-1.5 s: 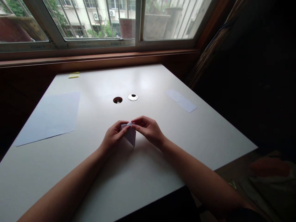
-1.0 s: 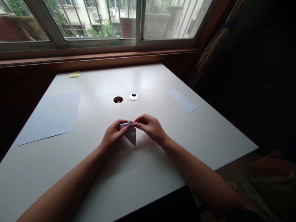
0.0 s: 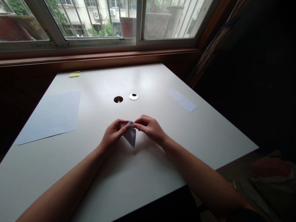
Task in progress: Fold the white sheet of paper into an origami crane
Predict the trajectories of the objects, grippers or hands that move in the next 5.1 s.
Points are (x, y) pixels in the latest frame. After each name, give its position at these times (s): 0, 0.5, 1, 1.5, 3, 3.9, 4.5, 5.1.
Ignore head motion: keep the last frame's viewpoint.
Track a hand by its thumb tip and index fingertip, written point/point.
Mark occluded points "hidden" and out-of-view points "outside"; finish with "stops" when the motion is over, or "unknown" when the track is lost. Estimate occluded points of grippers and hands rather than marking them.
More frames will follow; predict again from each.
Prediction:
folded white paper crane: (130, 133) (130, 135) (131, 133) (130, 137) (135, 132) (130, 120) (132, 116) (131, 115)
left hand: (129, 126)/(129, 123) (130, 128)/(129, 128) (131, 126)/(129, 127) (131, 127)/(130, 132) (127, 123)/(130, 116) (124, 122)/(124, 116) (129, 123)/(127, 124) (128, 123)/(127, 125)
right hand: (134, 125)/(134, 126) (133, 127)/(133, 127) (135, 124)/(136, 125) (133, 126)/(135, 128) (138, 120)/(140, 124) (135, 125)/(144, 104) (136, 121)/(140, 114) (143, 115)/(142, 112)

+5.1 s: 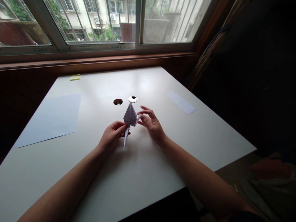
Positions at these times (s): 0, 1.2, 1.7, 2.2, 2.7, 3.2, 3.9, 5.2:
folded white paper crane: (130, 118) (130, 121) (130, 120) (129, 124) (130, 125) (131, 123) (130, 121) (132, 126)
left hand: (127, 126)/(127, 127) (129, 129)/(127, 126) (127, 130)/(125, 124) (128, 131)/(126, 128) (127, 131)/(127, 129) (128, 132)/(128, 125) (125, 128)/(125, 123) (124, 127)/(123, 127)
right hand: (142, 118)/(140, 114) (135, 126)/(135, 121) (135, 124)/(135, 120) (136, 129)/(133, 126) (137, 130)/(133, 128) (137, 127)/(134, 124) (134, 128)/(132, 127) (139, 133)/(128, 129)

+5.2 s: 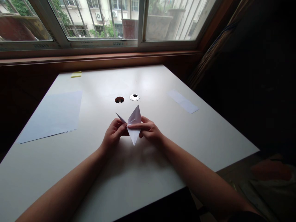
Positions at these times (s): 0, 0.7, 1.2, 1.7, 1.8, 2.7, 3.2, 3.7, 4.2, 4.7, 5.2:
folded white paper crane: (134, 125) (133, 124) (133, 123) (133, 123) (133, 123) (135, 124) (135, 127) (133, 120) (132, 119) (132, 120) (134, 118)
left hand: (126, 125)/(124, 125) (127, 124)/(125, 123) (127, 125)/(125, 123) (130, 127)/(125, 122) (130, 128)/(125, 123) (131, 129)/(130, 125) (131, 131)/(131, 125) (127, 125)/(128, 123) (126, 124)/(128, 124) (126, 125)/(128, 123) (129, 132)/(130, 118)
right hand: (141, 132)/(130, 127) (141, 127)/(134, 125) (136, 126)/(139, 117) (134, 128)/(135, 120) (134, 127)/(136, 121) (137, 126)/(138, 125) (138, 126)/(136, 125) (137, 124)/(135, 123) (135, 124)/(134, 124) (135, 124)/(134, 123) (138, 122)/(138, 121)

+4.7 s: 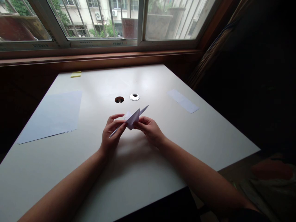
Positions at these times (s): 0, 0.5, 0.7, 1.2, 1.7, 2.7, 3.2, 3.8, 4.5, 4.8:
folded white paper crane: (132, 120) (135, 118) (135, 119) (132, 121) (132, 122) (133, 126) (132, 127) (131, 125) stops
left hand: (126, 125)/(128, 124) (129, 132)/(130, 118) (129, 134)/(132, 120) (131, 129)/(128, 129) (130, 127)/(126, 126) (129, 128)/(128, 130) (128, 127)/(128, 128) (127, 125)/(126, 128) (129, 126)/(127, 127) (129, 126)/(126, 127)
right hand: (135, 124)/(134, 123) (138, 122)/(138, 121) (139, 123)/(139, 122) (137, 125)/(138, 125) (135, 124)/(138, 123) (136, 128)/(136, 127) (136, 138)/(137, 130) (136, 135)/(137, 129) (147, 123)/(136, 126) (140, 122)/(137, 124)

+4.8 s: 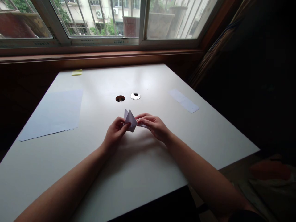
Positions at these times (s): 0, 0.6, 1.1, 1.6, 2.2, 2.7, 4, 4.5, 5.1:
folded white paper crane: (131, 122) (134, 124) (133, 124) (133, 123) (135, 124) (135, 127) (137, 124) (136, 121) (133, 125)
left hand: (130, 124)/(128, 125) (134, 131)/(133, 131) (131, 127)/(128, 127) (131, 125)/(129, 127) (133, 125)/(135, 126) (135, 128)/(134, 116) (134, 127)/(134, 119) (133, 125)/(132, 118) (132, 126)/(131, 125)
right hand: (142, 121)/(138, 123) (140, 128)/(138, 124) (140, 128)/(138, 119) (137, 129)/(138, 125) (137, 122)/(140, 126) (136, 125)/(141, 125) (138, 122)/(141, 118) (137, 128)/(139, 126) (134, 130)/(136, 129)

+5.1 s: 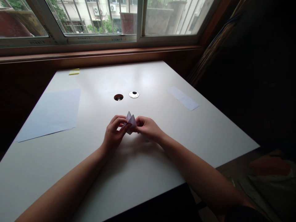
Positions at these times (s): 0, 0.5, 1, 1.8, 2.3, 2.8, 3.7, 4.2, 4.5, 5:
folded white paper crane: (131, 123) (128, 123) (132, 119) (136, 127) (137, 128) (135, 124) (137, 121) (136, 124) (129, 121) (132, 125)
left hand: (130, 125)/(129, 124) (125, 121)/(123, 123) (129, 123)/(125, 118) (132, 126)/(133, 121) (133, 127)/(133, 120) (131, 124)/(128, 120) (130, 127)/(131, 115) (130, 127)/(131, 124) (124, 121)/(123, 122) (128, 123)/(127, 124)
right hand: (132, 129)/(134, 127) (131, 125)/(133, 126) (135, 121)/(137, 123) (136, 120)/(138, 124) (137, 119)/(142, 124) (136, 126)/(140, 131) (140, 119)/(144, 126) (138, 120)/(144, 128) (139, 119)/(137, 117) (136, 123)/(135, 121)

